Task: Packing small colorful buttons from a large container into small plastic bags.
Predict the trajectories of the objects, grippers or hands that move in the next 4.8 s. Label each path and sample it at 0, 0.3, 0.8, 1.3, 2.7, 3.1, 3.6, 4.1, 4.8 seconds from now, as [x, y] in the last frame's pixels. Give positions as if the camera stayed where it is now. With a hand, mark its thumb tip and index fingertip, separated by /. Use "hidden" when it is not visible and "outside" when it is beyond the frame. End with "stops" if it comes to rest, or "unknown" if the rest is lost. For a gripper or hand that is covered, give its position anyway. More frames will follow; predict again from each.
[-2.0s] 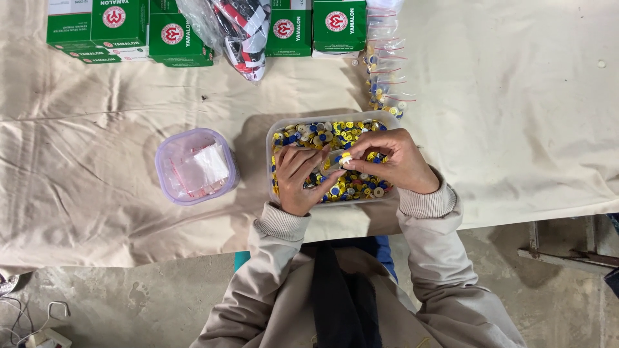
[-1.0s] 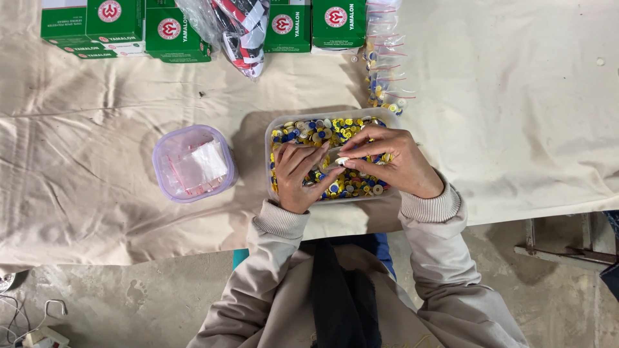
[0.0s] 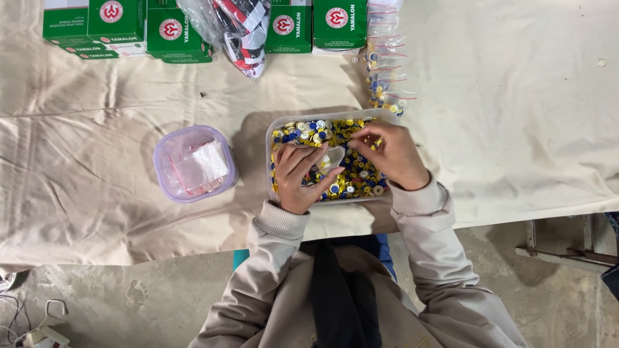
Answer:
right hand: [351, 141]/[350, 137] [339, 162]/[340, 160] [335, 168]/[344, 166] [349, 155]/[346, 156] [342, 153]/[340, 145] [346, 157]/[341, 150] [337, 156]/[333, 149] [337, 159]/[330, 151] [349, 145]/[348, 137]

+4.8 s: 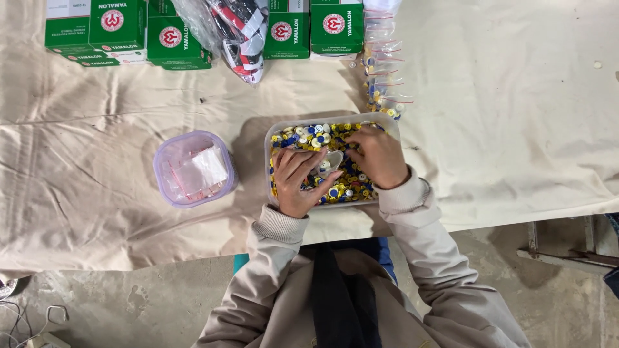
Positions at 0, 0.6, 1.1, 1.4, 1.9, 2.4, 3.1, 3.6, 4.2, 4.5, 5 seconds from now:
pinch of blue buttons: hidden hidden [360, 149] [349, 156] [341, 160] hidden hidden hidden hidden hidden hidden
white button: hidden hidden hidden hidden hidden hidden hidden hidden [356, 150] [352, 148] [340, 154]
right hand: [348, 149]/[347, 141] [343, 162]/[339, 155] [358, 152]/[356, 144] [346, 157]/[347, 148] [343, 158]/[342, 152] [333, 160]/[335, 158] [366, 174]/[364, 171] [355, 174]/[354, 170] [357, 154]/[353, 148] [351, 155]/[350, 145] [336, 159]/[336, 150]

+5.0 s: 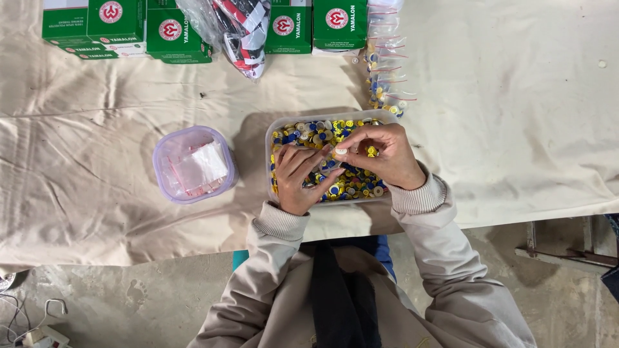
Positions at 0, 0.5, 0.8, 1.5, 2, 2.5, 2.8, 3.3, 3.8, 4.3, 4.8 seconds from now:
pinch of yellow and blue buttons: hidden hidden hidden hidden [354, 166] [362, 148] [341, 153] [337, 156] hidden hidden hidden
right hand: [337, 156]/[338, 147] [338, 159]/[336, 150] [335, 160]/[333, 147] [330, 184]/[336, 182] [356, 171]/[355, 161] [363, 152]/[367, 141] [342, 157]/[345, 150] [341, 158]/[344, 154] [337, 156]/[337, 152] [346, 140]/[346, 141] [329, 153]/[327, 149]

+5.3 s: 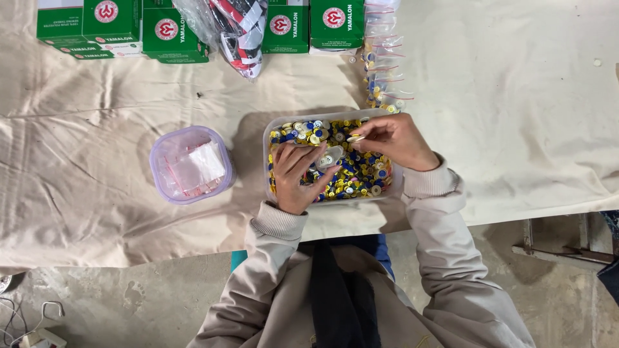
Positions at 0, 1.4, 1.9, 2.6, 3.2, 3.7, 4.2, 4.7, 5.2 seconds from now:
pinch of yellow and white buttons: [355, 138] [344, 151] [343, 154] hidden hidden hidden hidden hidden hidden
pinch of blue and white buttons: hidden hidden hidden hidden hidden [358, 137] [342, 149] [342, 152] hidden
right hand: [355, 146]/[352, 136] [342, 158]/[339, 145] [341, 158]/[332, 150] [346, 142]/[342, 136] [335, 158]/[343, 160] [354, 143]/[354, 133] [334, 156]/[335, 146] [327, 160]/[336, 151] [330, 158]/[331, 146]

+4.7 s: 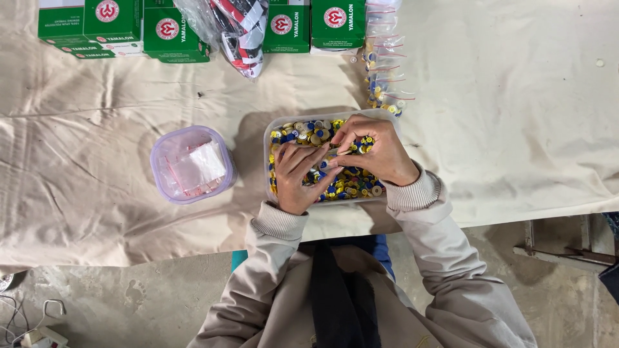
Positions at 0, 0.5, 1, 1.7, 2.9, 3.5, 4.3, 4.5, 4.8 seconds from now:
right hand: [327, 160]/[336, 152] [330, 159]/[331, 147] [346, 170]/[347, 160] [351, 153]/[348, 147] [344, 160]/[333, 151] [329, 154]/[328, 142] [352, 152]/[352, 145] [348, 153]/[349, 149] [347, 156]/[347, 156]

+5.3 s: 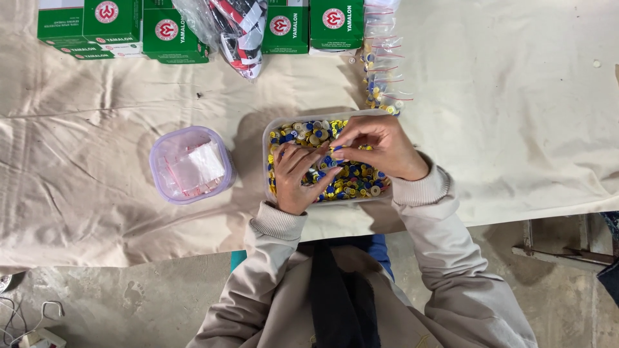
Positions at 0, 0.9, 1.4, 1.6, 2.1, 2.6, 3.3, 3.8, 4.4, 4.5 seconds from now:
small clear zip bag: [327, 161] [326, 162] [334, 165] [340, 160] [342, 135] [350, 116] [352, 102] [355, 94] [344, 92] [345, 84]
left hand: [337, 164]/[328, 147] [338, 164]/[329, 146] [341, 174]/[337, 137] [347, 174]/[349, 167] [355, 167]/[350, 124] [356, 114]/[357, 114] [359, 115]/[362, 93] [351, 92]/[355, 86] [354, 76]/[354, 82] [354, 72]/[360, 65]
right hand: [334, 153]/[331, 144] [335, 159]/[331, 152] [346, 163]/[340, 166] [357, 155]/[352, 154] [355, 128]/[354, 125] [359, 111]/[363, 94] [360, 89]/[363, 85] [367, 85]/[371, 81] [356, 75]/[354, 66] [352, 61]/[355, 59]

